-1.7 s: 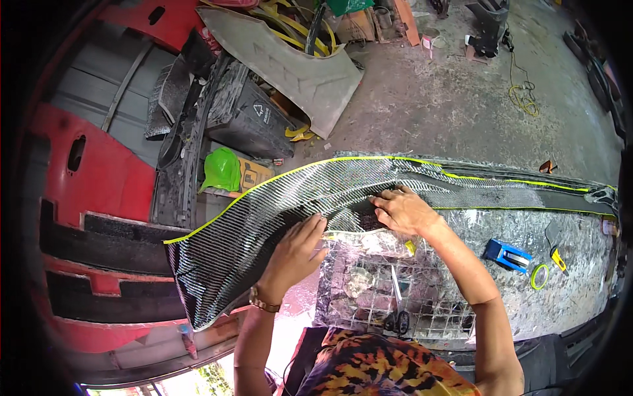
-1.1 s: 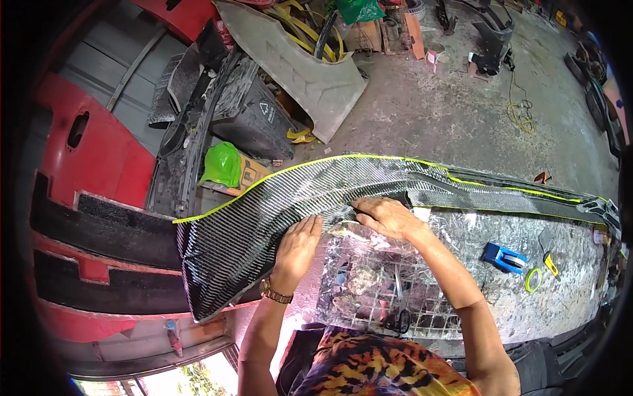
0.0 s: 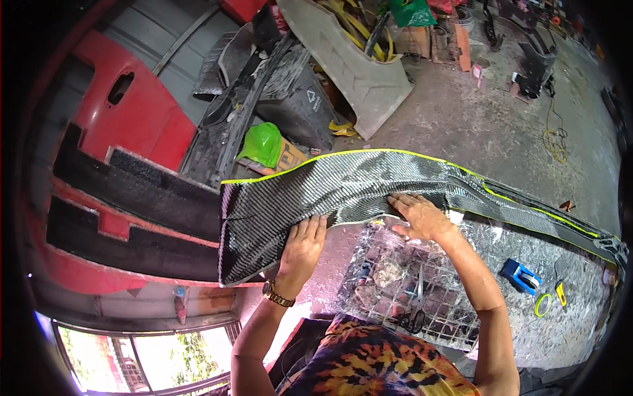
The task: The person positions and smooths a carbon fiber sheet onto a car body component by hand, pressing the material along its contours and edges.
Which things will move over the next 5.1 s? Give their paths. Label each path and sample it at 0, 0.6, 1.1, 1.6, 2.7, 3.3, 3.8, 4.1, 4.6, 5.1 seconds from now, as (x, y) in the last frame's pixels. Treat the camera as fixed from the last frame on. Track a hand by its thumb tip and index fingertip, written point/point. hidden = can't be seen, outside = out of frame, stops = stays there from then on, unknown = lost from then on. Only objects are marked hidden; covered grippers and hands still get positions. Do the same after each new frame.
left hand: (317, 239)/(321, 216) (295, 248)/(296, 235) (293, 252)/(293, 240) (264, 276)/(262, 259) (225, 180)/(232, 168) (246, 200)/(232, 202) (287, 274)/(283, 246) (260, 278)/(262, 258) (254, 280)/(258, 263) (307, 248)/(306, 235)
right hand: (392, 228)/(386, 198) (389, 218)/(382, 199) (377, 217)/(367, 200) (372, 219)/(363, 200) stops

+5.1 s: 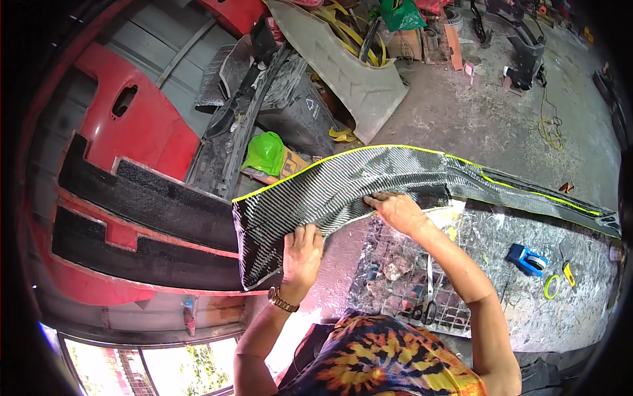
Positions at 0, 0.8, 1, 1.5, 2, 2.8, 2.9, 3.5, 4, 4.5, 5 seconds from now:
left hand: (318, 245)/(316, 232) (350, 226)/(348, 208) (340, 232)/(338, 213) (314, 250)/(312, 232) (296, 267)/(297, 246) (369, 223)/(368, 201) (366, 222)/(366, 201) (326, 245)/(324, 223) (299, 264)/(297, 243) (296, 262)/(301, 239) (338, 248)/(331, 218)
right hand: (376, 210)/(368, 198) (378, 210)/(369, 198) (379, 211)/(369, 198) (380, 212)/(371, 198) (381, 210)/(371, 197) (379, 212)/(372, 196) (379, 213)/(372, 196) (385, 210)/(376, 194) (380, 212)/(376, 194) (356, 238)/(345, 208) (355, 238)/(343, 207)

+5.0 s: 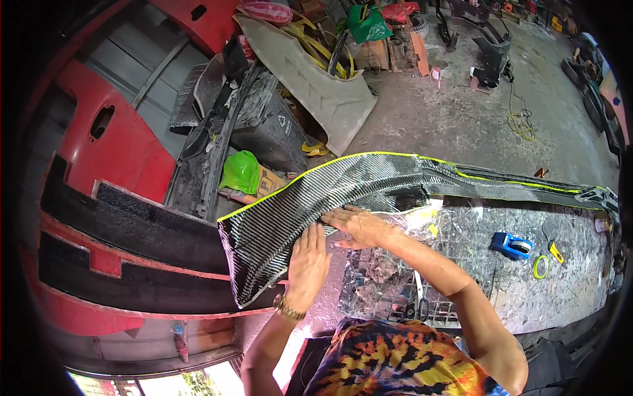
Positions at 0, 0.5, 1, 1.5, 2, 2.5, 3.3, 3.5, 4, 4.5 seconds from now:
carbon fiber sheet with yellow edge: (313, 202) (311, 201) (312, 207) (313, 206) (313, 202) (313, 203) (312, 203) (319, 210) (314, 211) (310, 216)
left hand: (324, 257)/(314, 228) (348, 248)/(334, 215) (351, 246)/(336, 214) (351, 244)/(336, 213) (350, 244)/(336, 214) (341, 250)/(327, 221) (305, 187)/(299, 176) (320, 202)/(317, 200) (333, 243)/(324, 221) (313, 252)/(306, 232)
right hand: (339, 246)/(324, 217) (321, 169)/(311, 151) (342, 196)/(346, 184) (345, 188)/(347, 171) (351, 230)/(348, 206) (356, 227)/(354, 203) (331, 243)/(329, 217) (328, 236)/(332, 217) (325, 229)/(330, 215) (330, 227)/(328, 213)

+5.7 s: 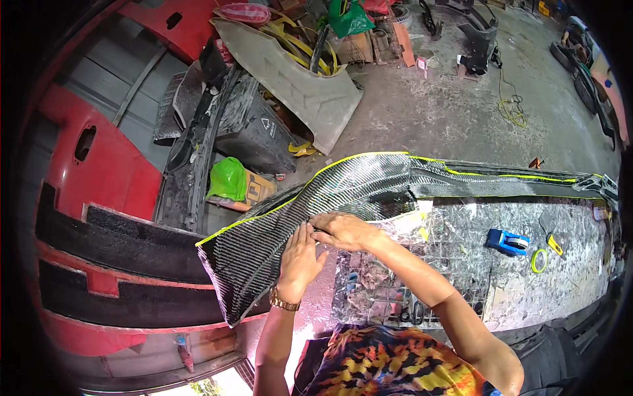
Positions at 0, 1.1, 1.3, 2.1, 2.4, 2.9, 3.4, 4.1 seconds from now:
carbon fiber sheet with yellow edge: (302, 213) (294, 229) (297, 226) (295, 224) (292, 229) (294, 228) (307, 211) (319, 208)
left hand: (324, 251)/(308, 225) (296, 273)/(294, 250) (279, 288)/(277, 265) (325, 245)/(320, 225) (298, 270)/(292, 248) (274, 306)/(265, 284) (353, 242)/(335, 212) (348, 245)/(334, 215)
right hand: (315, 236)/(315, 223) (352, 242)/(342, 208) (352, 240)/(343, 207) (356, 240)/(341, 213) (355, 239)/(342, 210) (356, 240)/(343, 210) (358, 242)/(346, 210) (380, 217)/(374, 201)

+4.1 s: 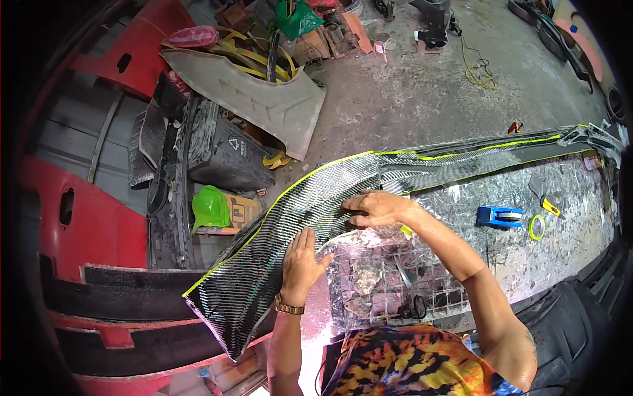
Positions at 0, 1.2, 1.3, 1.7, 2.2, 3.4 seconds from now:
carbon fiber sheet with yellow edge: (287, 230) (265, 263) stops
black-handled scissors: (408, 290) (422, 300) (420, 307) (393, 337) (366, 322) hidden
left hand: (330, 255)/(310, 228) (332, 335)/(337, 323) (322, 331)/(328, 323) (299, 305)/(300, 307) (297, 259)/(299, 259) (305, 197)/(310, 196)
right hand: (355, 222)/(347, 205) (415, 287)/(425, 280) (414, 295)/(423, 291) (387, 331)/(386, 328) (361, 318)/(362, 327) (329, 351)/(332, 349)

